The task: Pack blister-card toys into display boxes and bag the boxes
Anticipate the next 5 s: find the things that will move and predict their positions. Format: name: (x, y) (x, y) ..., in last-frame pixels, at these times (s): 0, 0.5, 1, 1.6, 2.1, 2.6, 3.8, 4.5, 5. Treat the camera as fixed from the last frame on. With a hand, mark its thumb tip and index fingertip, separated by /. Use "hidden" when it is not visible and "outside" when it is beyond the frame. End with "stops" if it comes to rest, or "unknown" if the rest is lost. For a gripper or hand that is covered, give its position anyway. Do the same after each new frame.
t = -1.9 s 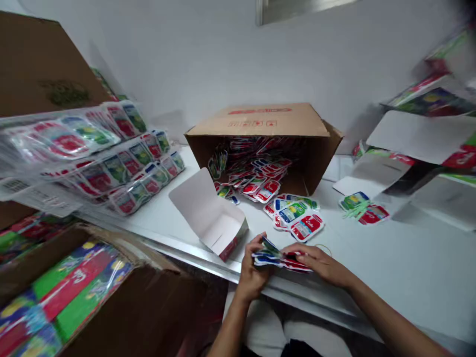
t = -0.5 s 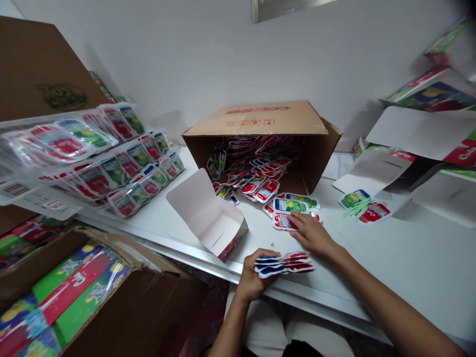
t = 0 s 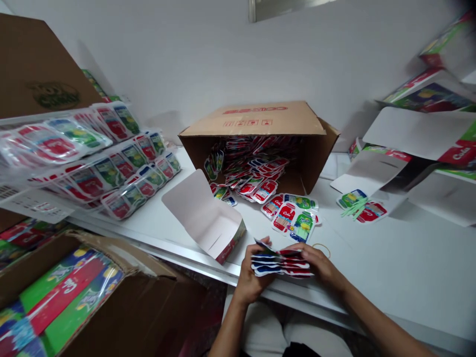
red and green blister card: hidden (302, 207) (302, 207) (301, 221) (294, 218) hidden hidden hidden hidden
left hand: (278, 273)/(268, 249) (282, 279)/(277, 261) (281, 276)/(265, 239) (282, 280)/(276, 259) (284, 278)/(278, 260) (285, 280)/(276, 250) (282, 278)/(274, 253) (279, 273)/(272, 251) unknown
right hand: (300, 252)/(284, 248) (305, 233)/(291, 230) (302, 258)/(288, 258) (311, 228)/(302, 228) (306, 233)/(298, 231) (303, 233)/(288, 258) (294, 235)/(288, 253) (294, 228)/(282, 225) (294, 214)/(281, 231)

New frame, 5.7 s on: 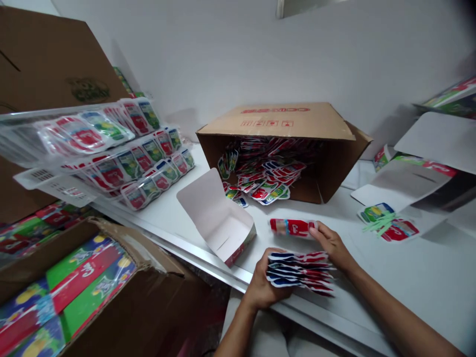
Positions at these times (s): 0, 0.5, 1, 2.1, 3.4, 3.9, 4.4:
stack of red and green blister cards: (299, 272) (301, 272) (301, 274) (304, 272) (307, 274) stops
red and green blister card: (292, 227) (297, 237) hidden hidden hidden hidden hidden
left hand: (292, 287)/(285, 256) (293, 287)/(287, 255) (292, 292)/(285, 255) (299, 294)/(276, 237) (303, 298)/(271, 236) (299, 293)/(289, 254) (300, 294)/(287, 257)
right hand: (310, 229)/(304, 229) (294, 233)/(297, 239) (282, 206)/(277, 203) (297, 213)/(292, 210) (300, 217)/(294, 225) (301, 205)/(299, 205) (316, 232)/(309, 242)

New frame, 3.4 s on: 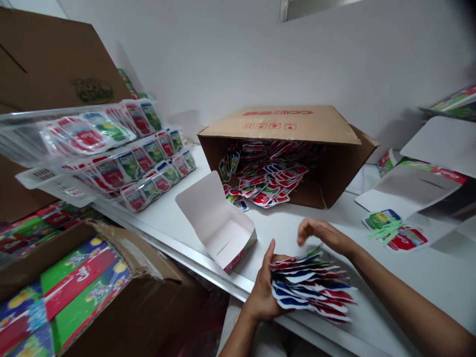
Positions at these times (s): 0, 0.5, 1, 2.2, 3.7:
left hand: (306, 311)/(273, 242) (302, 305)/(292, 262) (303, 305)/(289, 265) (303, 302)/(291, 264) (301, 296)/(290, 266)
right hand: (303, 223)/(297, 232) (304, 210)/(302, 210) (320, 240)/(313, 250) (326, 237)/(313, 247) (318, 227)/(304, 234)

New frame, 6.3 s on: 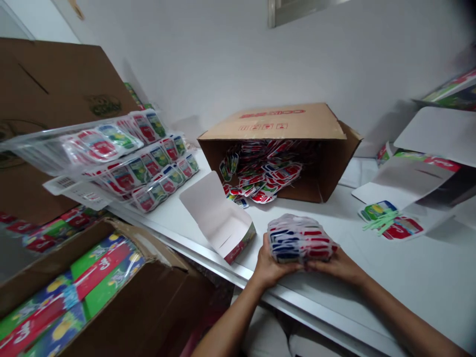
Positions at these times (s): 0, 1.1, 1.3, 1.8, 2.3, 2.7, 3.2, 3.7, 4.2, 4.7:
stack of red and green blister cards: (299, 240) (229, 225) (225, 220) (237, 237) (255, 236) (260, 241) (261, 249) (269, 256) (271, 257) (281, 256)
Cola and Sprite printed display box: (228, 229) (228, 229) (227, 239) (240, 249) (259, 262) (268, 265) (272, 264) (277, 267) (277, 269) (285, 265)
left hand: (303, 268)/(281, 231) (218, 220)/(211, 215) (210, 234)/(195, 225) (223, 259)/(222, 250) (224, 262)/(224, 242) (240, 285)/(239, 259) (244, 249)/(241, 237) (248, 253)/(248, 243) (260, 253)/(248, 241) (263, 255)/(266, 256)
right hand: (308, 263)/(300, 239) (225, 223)/(229, 208) (222, 225)/(226, 205) (248, 250)/(238, 220) (247, 270)/(226, 249) (253, 275)/(238, 259) (267, 265)/(251, 245) (270, 278)/(255, 247) (272, 280)/(258, 252) (297, 228)/(295, 224)

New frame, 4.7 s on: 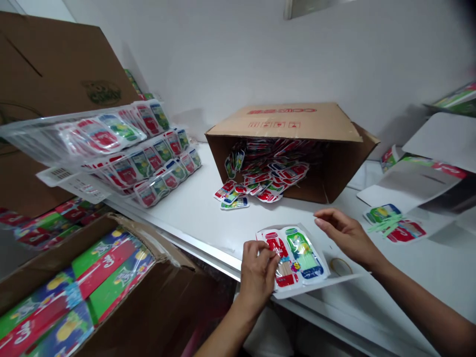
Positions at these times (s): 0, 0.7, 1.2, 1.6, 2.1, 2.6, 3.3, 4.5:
Cola and Sprite printed display box: (295, 266) (294, 266) (291, 256) (294, 259) (294, 263) (295, 261) (293, 262) (315, 247)
left hand: (274, 256)/(278, 257) (268, 300)/(285, 264) (275, 257)/(256, 228) (268, 243)/(262, 231) (271, 244)/(262, 232) (266, 228)/(268, 230) (269, 226)/(271, 228) (320, 220)/(316, 227)
right hand: (311, 229)/(306, 225) (329, 283)/(303, 251) (306, 253)/(306, 229) (281, 244)/(271, 225) (277, 235)/(270, 229) (292, 224)/(287, 224) (288, 221)/(284, 227) (347, 241)/(340, 230)

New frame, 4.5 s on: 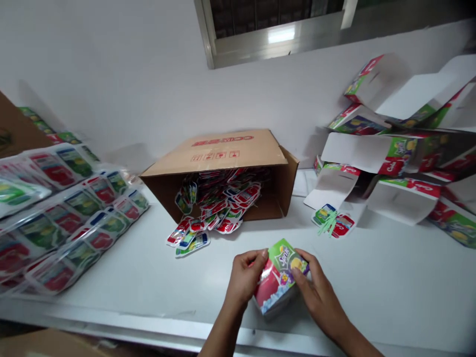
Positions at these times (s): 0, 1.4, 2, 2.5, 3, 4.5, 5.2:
Cola and Sprite printed display box: (280, 277) (282, 287) stops
clear plastic bag: hidden hidden (276, 220) (265, 211) (260, 212) (288, 241) (277, 236)
left hand: (272, 251)/(273, 258) (278, 250)/(247, 212) (253, 249)/(254, 256) (227, 222)/(239, 232) (227, 213)/(229, 217) (259, 315)/(259, 286) (264, 325)/(263, 296)

